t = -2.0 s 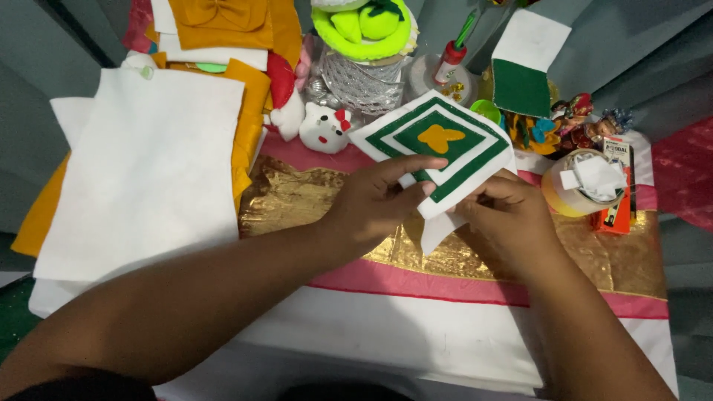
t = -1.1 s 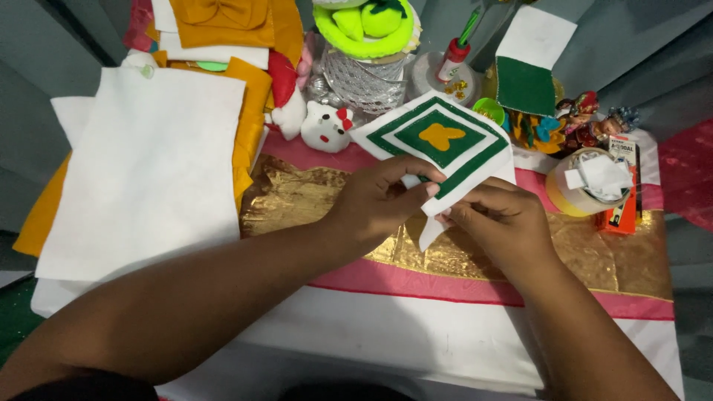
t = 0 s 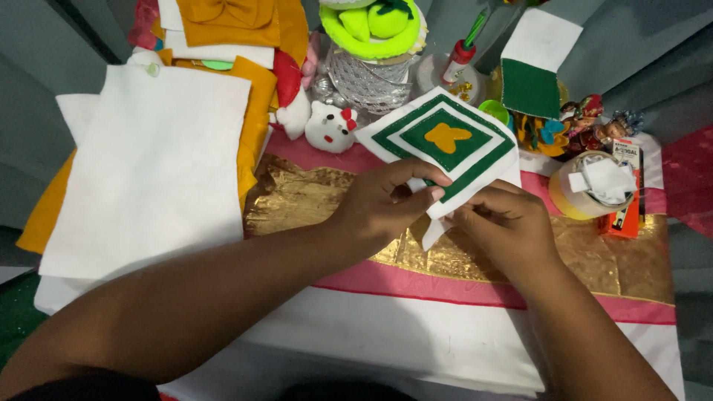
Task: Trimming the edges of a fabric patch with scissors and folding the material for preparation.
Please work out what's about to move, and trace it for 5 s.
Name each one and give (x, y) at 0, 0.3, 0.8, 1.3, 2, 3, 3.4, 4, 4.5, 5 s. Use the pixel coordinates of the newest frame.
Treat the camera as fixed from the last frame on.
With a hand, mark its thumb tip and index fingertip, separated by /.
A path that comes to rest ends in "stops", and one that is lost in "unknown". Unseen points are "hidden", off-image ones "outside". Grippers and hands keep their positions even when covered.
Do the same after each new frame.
white felt patch with green squares and yellow butterfly: (444, 145) (445, 144) (447, 147) (447, 147) (444, 148) (441, 149) (441, 150) (444, 152) (453, 158) (444, 148)
left hand: (432, 192)/(446, 182) (434, 191)/(445, 181) (434, 196)/(446, 186) (434, 195)/(447, 183) (429, 198)/(444, 187) (434, 197)/(444, 185) (427, 200)/(445, 185) (429, 200)/(446, 191) (442, 214)/(461, 205) (432, 197)/(443, 178)
right hand: (450, 209)/(454, 211) (448, 210)/(452, 211) (451, 210)/(454, 213) (453, 209)/(454, 205) (483, 197)/(492, 192) (500, 229)/(494, 232) (454, 221)/(449, 220) (451, 221)/(447, 221) (452, 224)/(448, 228) (459, 207)/(456, 195)

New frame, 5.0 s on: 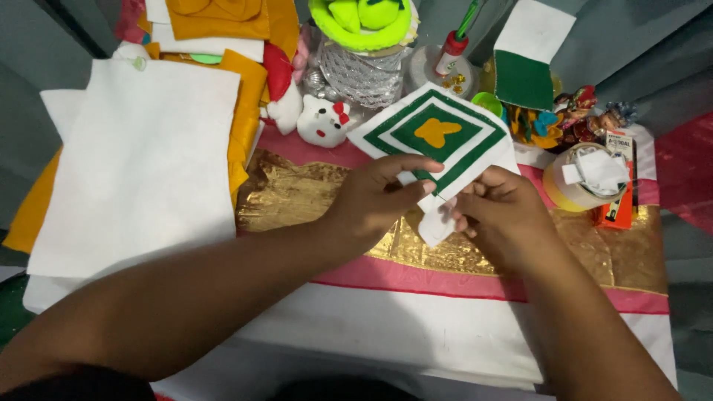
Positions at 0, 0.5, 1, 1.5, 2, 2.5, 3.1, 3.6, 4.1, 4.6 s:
white felt patch with green squares and yellow butterfly: (437, 140) (437, 144) (435, 141) (437, 144) (436, 143) (435, 142) (459, 146) (465, 149) (457, 171) (477, 213)
sewing needle with white thread: (444, 202) (449, 207) (436, 212) (513, 177) (533, 173) (437, 211) hidden hidden hidden hidden
left hand: (425, 190)/(436, 170) (428, 186)/(445, 165) (420, 184)/(436, 164) (427, 183)/(441, 171) (425, 182)/(439, 170) (417, 180)/(436, 162) (428, 195)/(453, 141) (429, 219)/(450, 144) (437, 224)/(442, 171) (417, 177)/(438, 161)
right hand: (452, 200)/(450, 188) (448, 208)/(441, 191) (438, 208)/(438, 206) (518, 175)/(509, 178) (569, 138)/(567, 143) (443, 214)/(433, 212) (444, 235)/(423, 229) (475, 224)/(467, 209) (476, 195)/(464, 188) (530, 191)/(527, 189)

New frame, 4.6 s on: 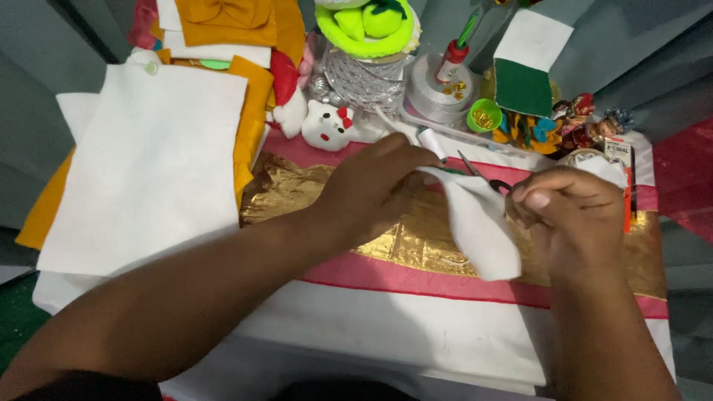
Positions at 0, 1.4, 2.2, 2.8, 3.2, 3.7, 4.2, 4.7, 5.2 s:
white felt patch with green squares and yellow butterfly: (477, 215) (468, 197) (449, 196) (454, 200) (459, 199) (458, 200) (469, 197) (459, 192) (481, 170)
black-handled scissors: (490, 182) (522, 182) (494, 229) (496, 233) (520, 186) (502, 224) stops
left hand: (418, 180)/(439, 164) (414, 151)/(421, 150) (409, 158)/(426, 151) (408, 160)/(423, 149) (412, 156)/(420, 153) (407, 157)/(419, 153) (409, 156)/(420, 153) (396, 142)/(411, 142) (415, 194)/(431, 154)
right hand: (528, 194)/(525, 193) (537, 196)/(517, 162) (510, 238)/(475, 219) (518, 244)/(489, 224) (529, 188)/(516, 164) (494, 201)/(496, 183) (554, 168)/(559, 167) (517, 202)/(510, 167) (528, 174)/(534, 167)

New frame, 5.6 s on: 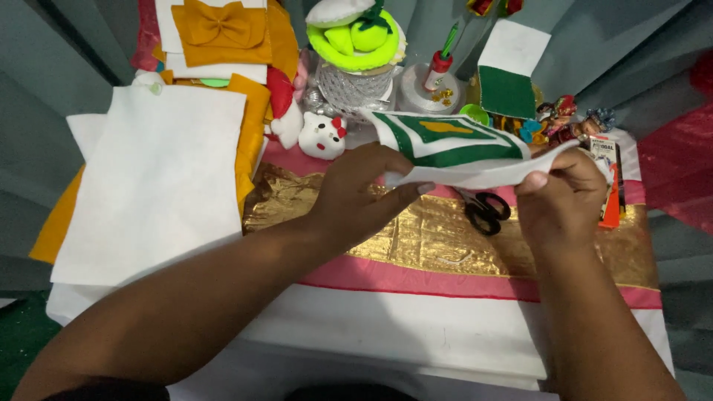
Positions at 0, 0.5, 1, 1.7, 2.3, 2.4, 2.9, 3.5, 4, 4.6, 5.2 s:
white felt patch with green squares and yellow butterfly: (459, 150) (458, 151) (462, 137) (458, 129) (454, 143) (453, 147) (453, 158) (449, 182) (434, 202) (430, 207) (432, 212)
left hand: (427, 188)/(412, 178) (419, 185)/(393, 196) (412, 191)/(412, 128) (406, 187)/(407, 110) (420, 179)/(420, 114) (413, 181)/(419, 112) (393, 190)/(429, 115) (419, 179)/(424, 156) (421, 180)/(421, 172) (425, 154)/(419, 172) (402, 149)/(414, 161)
right hand: (526, 175)/(534, 173) (523, 171)/(532, 177) (513, 179)/(547, 184) (489, 167)/(522, 121) (475, 184)/(481, 142) (465, 194)/(474, 149) (477, 160)/(475, 143) (518, 145)/(499, 133) (529, 143)/(505, 141) (494, 154)/(486, 156) (454, 185)/(459, 173)

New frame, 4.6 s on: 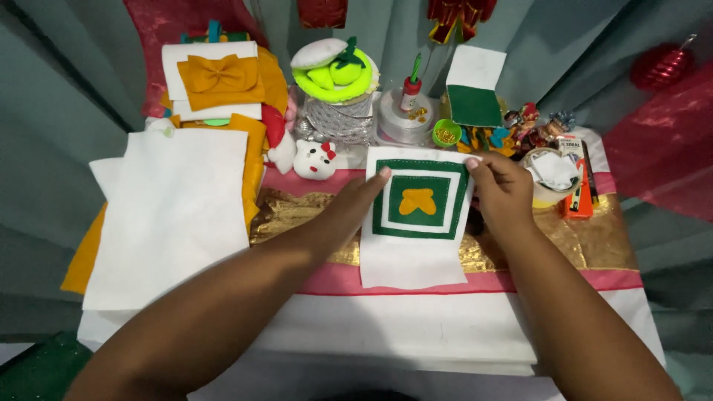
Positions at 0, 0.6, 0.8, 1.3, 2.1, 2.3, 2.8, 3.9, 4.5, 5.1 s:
white felt patch with green squares and yellow butterfly: (417, 213) (419, 217) (419, 215) (418, 202) (419, 203) (418, 206) (411, 209) (412, 205) (435, 200) (422, 175)
left hand: (403, 166)/(404, 183) (384, 164)/(398, 173) (409, 179)/(403, 185) (418, 197)/(405, 186) (413, 190)/(407, 187) (413, 194)/(406, 188) (414, 185)/(406, 184) (404, 183)/(407, 178) (413, 210)/(424, 203) (418, 190)/(419, 175)
right hand: (470, 160)/(463, 163) (435, 191)/(439, 180) (430, 199)/(435, 180) (427, 198)/(424, 181) (427, 198)/(429, 189) (433, 184)/(430, 183) (447, 173)/(485, 127) (424, 205)/(420, 196) (455, 187)/(443, 194) (440, 192)/(442, 173)

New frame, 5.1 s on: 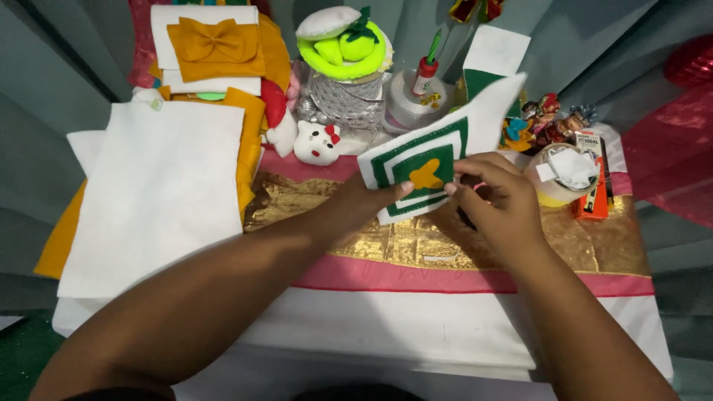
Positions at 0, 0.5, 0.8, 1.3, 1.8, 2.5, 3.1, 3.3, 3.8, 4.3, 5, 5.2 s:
white felt patch with green squares and yellow butterfly: (432, 165) (442, 181) (440, 181) (434, 179) (432, 176) (438, 190) (432, 177) (432, 177) (439, 187) (431, 175) stops
left hand: (428, 181)/(428, 164) (398, 159)/(403, 180) (413, 154)/(420, 184) (403, 145)/(412, 174) (405, 146)/(411, 174) (411, 157)/(416, 194) (405, 142)/(410, 168) (402, 147)/(413, 171) (405, 158)/(418, 185) (400, 147)/(409, 173) (397, 147)/(414, 172) (400, 148)/(415, 179)
right hand: (450, 184)/(453, 163) (446, 216)/(419, 188) (447, 214)/(418, 186) (473, 171)/(449, 186) (486, 150)/(458, 161) (484, 178)/(417, 200) (508, 140)/(475, 149) (508, 139)/(474, 149) (491, 168)/(434, 199) (502, 148)/(469, 162) (511, 141)/(470, 154) (496, 148)/(457, 159)

